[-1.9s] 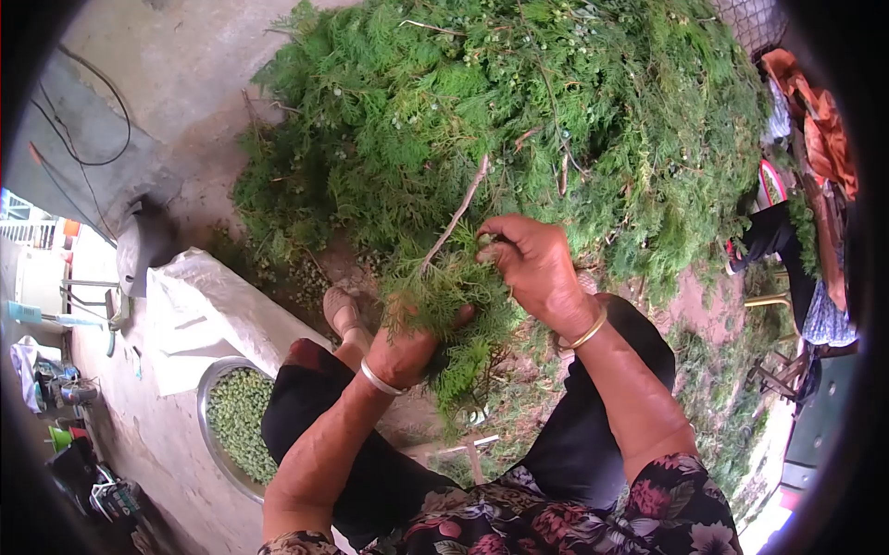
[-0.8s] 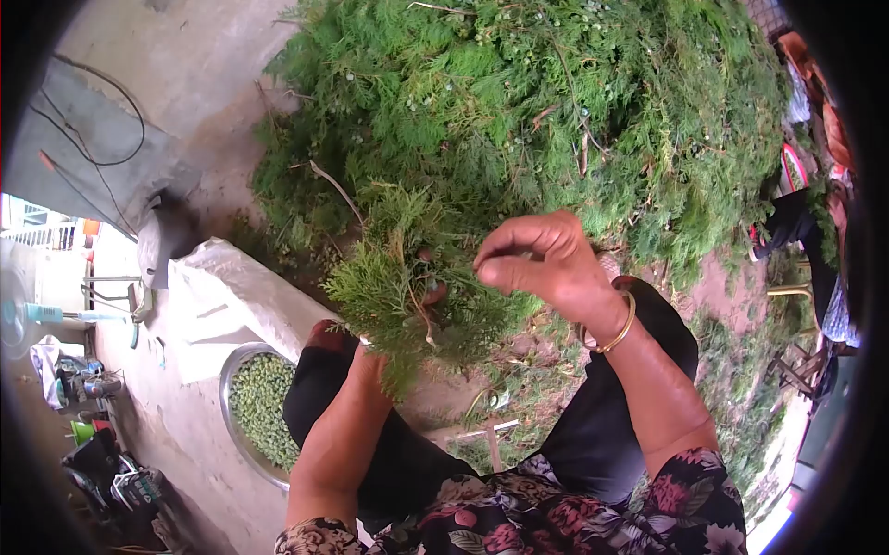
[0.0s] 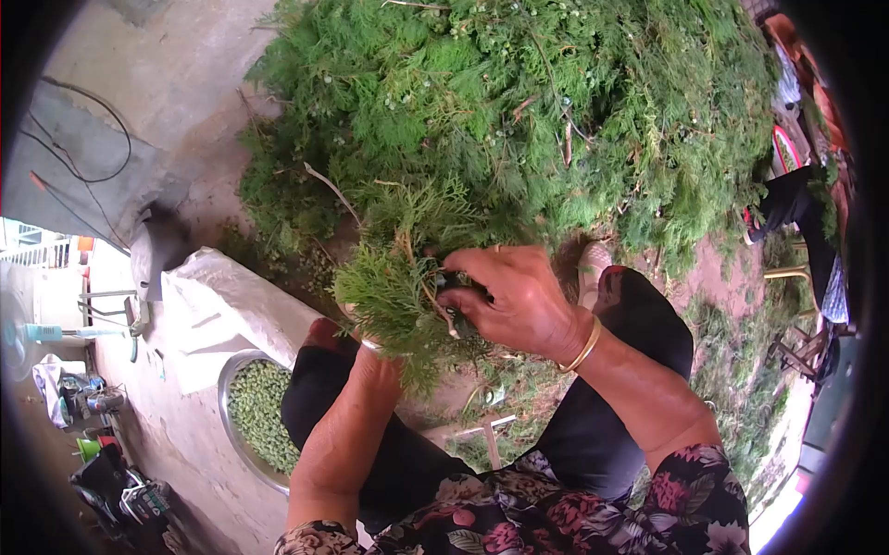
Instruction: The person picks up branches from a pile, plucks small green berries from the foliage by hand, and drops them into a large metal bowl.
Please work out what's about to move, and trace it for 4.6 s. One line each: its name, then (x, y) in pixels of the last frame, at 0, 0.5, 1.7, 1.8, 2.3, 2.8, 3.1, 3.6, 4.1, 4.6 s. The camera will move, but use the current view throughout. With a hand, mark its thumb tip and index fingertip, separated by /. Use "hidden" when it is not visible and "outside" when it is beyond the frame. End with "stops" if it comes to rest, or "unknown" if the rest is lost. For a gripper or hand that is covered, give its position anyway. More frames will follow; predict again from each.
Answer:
green cypress branch with long bare stem: (406, 271) (395, 281) (409, 300) (409, 299) (372, 281) (387, 287) (400, 285) (375, 285) (414, 299) (404, 298)
handful of small green berries: hidden (478, 231) hidden hidden hidden (472, 293) (470, 291) (500, 236) hidden hidden
left hand: (399, 258)/(420, 242) (392, 275)/(404, 254) (445, 313)/(439, 269) (447, 296)/(437, 264) (345, 263)/(361, 243) (373, 256)/(395, 239) (383, 256)/(411, 248) (370, 274)/(393, 252) (448, 278)/(448, 273) (426, 268)/(443, 267)
right hand: (453, 292)/(460, 270) (491, 230)/(476, 222) (456, 277)/(448, 270) (463, 273)/(454, 265) (472, 240)/(472, 254) (430, 315)/(427, 297) (433, 306)/(434, 289) (495, 215)/(475, 222) (462, 255)/(449, 248) (461, 248)/(453, 242)

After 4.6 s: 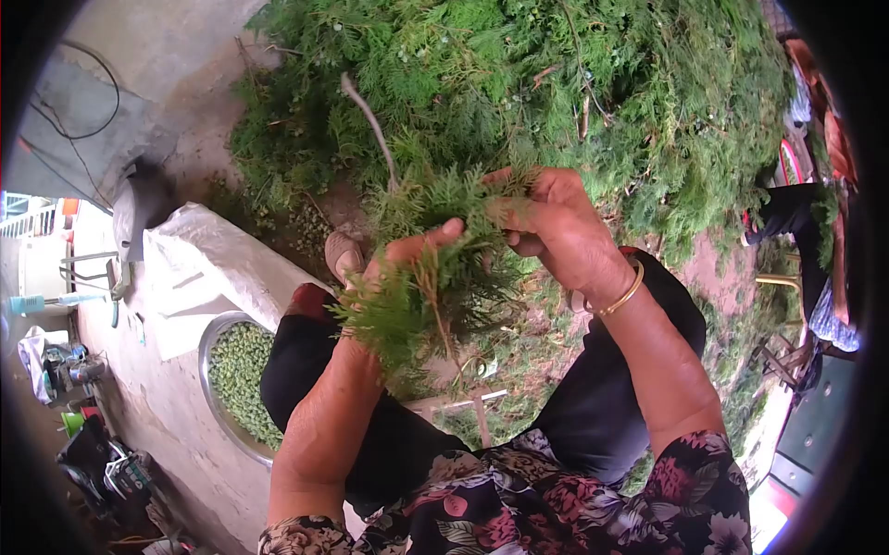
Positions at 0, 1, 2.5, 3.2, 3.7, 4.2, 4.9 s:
green cypress branch with long bare stem: (424, 257) (383, 243) (366, 234) (383, 237) (353, 235) (377, 241) (344, 224)
handful of small green berries: hidden hidden hidden hidden (474, 287) (484, 294) (500, 307)
left hand: (454, 223)/(470, 224) (378, 222)/(392, 200) (395, 256)/(389, 230) (408, 252)/(410, 231) (364, 242)/(365, 227) (384, 246)/(394, 229) (319, 207)/(340, 190)
right hand: (496, 203)/(485, 197) (453, 280)/(463, 269) (470, 269)/(469, 278) (440, 277)/(430, 255) (462, 273)/(453, 275) (435, 296)/(445, 293) (499, 287)/(481, 283)

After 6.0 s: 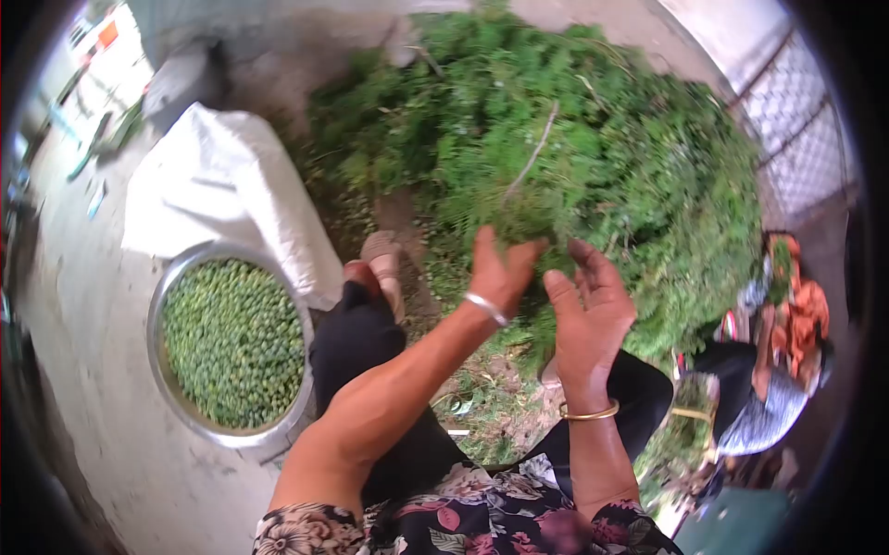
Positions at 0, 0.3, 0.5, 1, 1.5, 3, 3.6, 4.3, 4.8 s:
green cypress branch with long bare stem: (517, 236) (544, 289) (558, 305) (554, 324) (523, 297) (534, 297) (520, 284) (508, 245) (554, 326)
left hand: (534, 258)/(537, 229) (555, 287)/(562, 284) (546, 308)/(556, 306) (558, 339)/(567, 326) (522, 296)/(532, 295) (519, 282)/(536, 280) (525, 286)/(534, 283) (523, 291)/(523, 275) (561, 332)/(551, 328)
right hand: (545, 274)/(570, 243) (568, 304)/(584, 278) (589, 321)/(601, 299) (571, 336)/(573, 312) (564, 368)/(573, 352) (556, 339)/(555, 335) (610, 338)/(606, 334) (503, 297)/(538, 265) (571, 333)/(571, 317)

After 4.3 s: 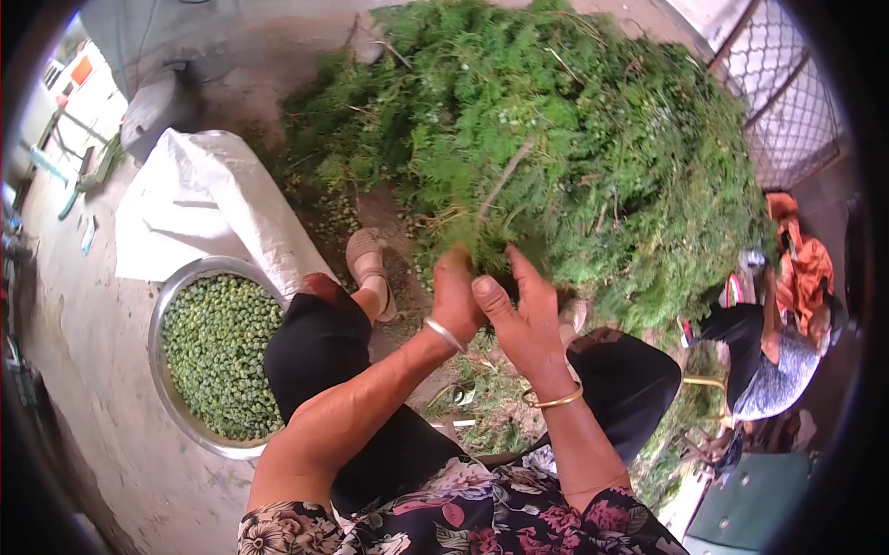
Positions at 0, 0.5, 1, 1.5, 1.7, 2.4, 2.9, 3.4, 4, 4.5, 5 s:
green cypress branch with long bare stem: (479, 229) (539, 308) (550, 326) (592, 348) (630, 361) hidden hidden hidden hidden hidden hidden
left hand: (499, 274)/(499, 258) (544, 314)/(535, 311) (555, 305)/(549, 303) (557, 267)/(558, 255) (543, 260)/(544, 262) (484, 280)/(477, 280) (470, 308)/(486, 293) (475, 316)/(477, 312) (534, 314)/(544, 303) (445, 248)/(433, 222) (452, 319)/(455, 310)
right hand: (472, 284)/(509, 246) (560, 313)/(558, 297) (570, 318)/(558, 308) (629, 321)/(604, 306) (667, 333)/(641, 310) (684, 496)/(675, 497) (651, 271)/(645, 267) (638, 267)/(632, 266) (620, 274)/(618, 267) (602, 274)/(610, 266) (602, 279)/(607, 261)

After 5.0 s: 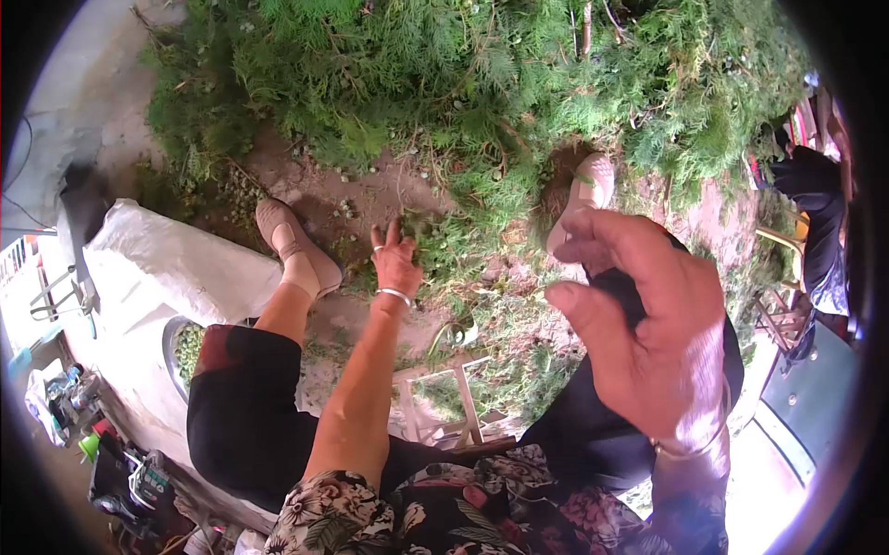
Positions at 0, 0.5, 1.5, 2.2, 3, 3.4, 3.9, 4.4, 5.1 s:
small green cypress sprig with berries: (435, 250) (355, 259) (395, 391) (426, 334) (406, 339) (441, 338) (430, 390) (391, 416) (342, 365)
left hand: (411, 253)/(408, 241) (354, 240)/(348, 227) (307, 247)/(423, 383) (349, 187)/(409, 214) (325, 198)/(355, 232) (384, 213)/(421, 244) (310, 213)/(397, 257) (267, 175)/(368, 303) (215, 195)/(286, 251)
right hand: (570, 287)/(583, 222) (538, 269)/(531, 235) (592, 217)/(579, 233) (551, 282)/(547, 251) (520, 304)/(540, 256) (525, 281)/(535, 257) (572, 255)/(555, 252) (643, 327)/(604, 325) (565, 306)/(536, 289)

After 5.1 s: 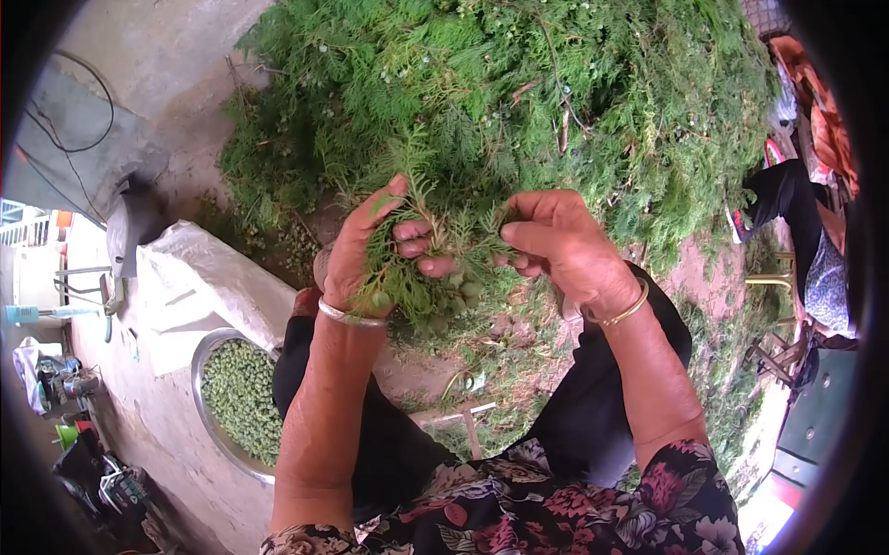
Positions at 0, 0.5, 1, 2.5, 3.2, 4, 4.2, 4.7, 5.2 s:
small green cypress sprig with berries: (424, 250) (408, 237) (417, 245) (427, 266) (445, 248) (419, 247) (425, 256) (434, 232) (425, 228)
left hand: (396, 181)/(419, 199) (370, 186)/(392, 187) (386, 191)/(414, 209) (412, 200)/(428, 206) (465, 222)/(465, 215) (390, 193)/(400, 202) (397, 198)/(415, 198) (433, 241)/(445, 219) (436, 214)/(425, 206)
right hand: (504, 230)/(496, 231) (480, 240)/(477, 240) (466, 236)/(470, 221) (490, 255)/(488, 255) (491, 209)/(494, 207) (501, 207)/(499, 211) (469, 253)/(475, 229) (485, 238)/(481, 244) (497, 213)/(488, 220)

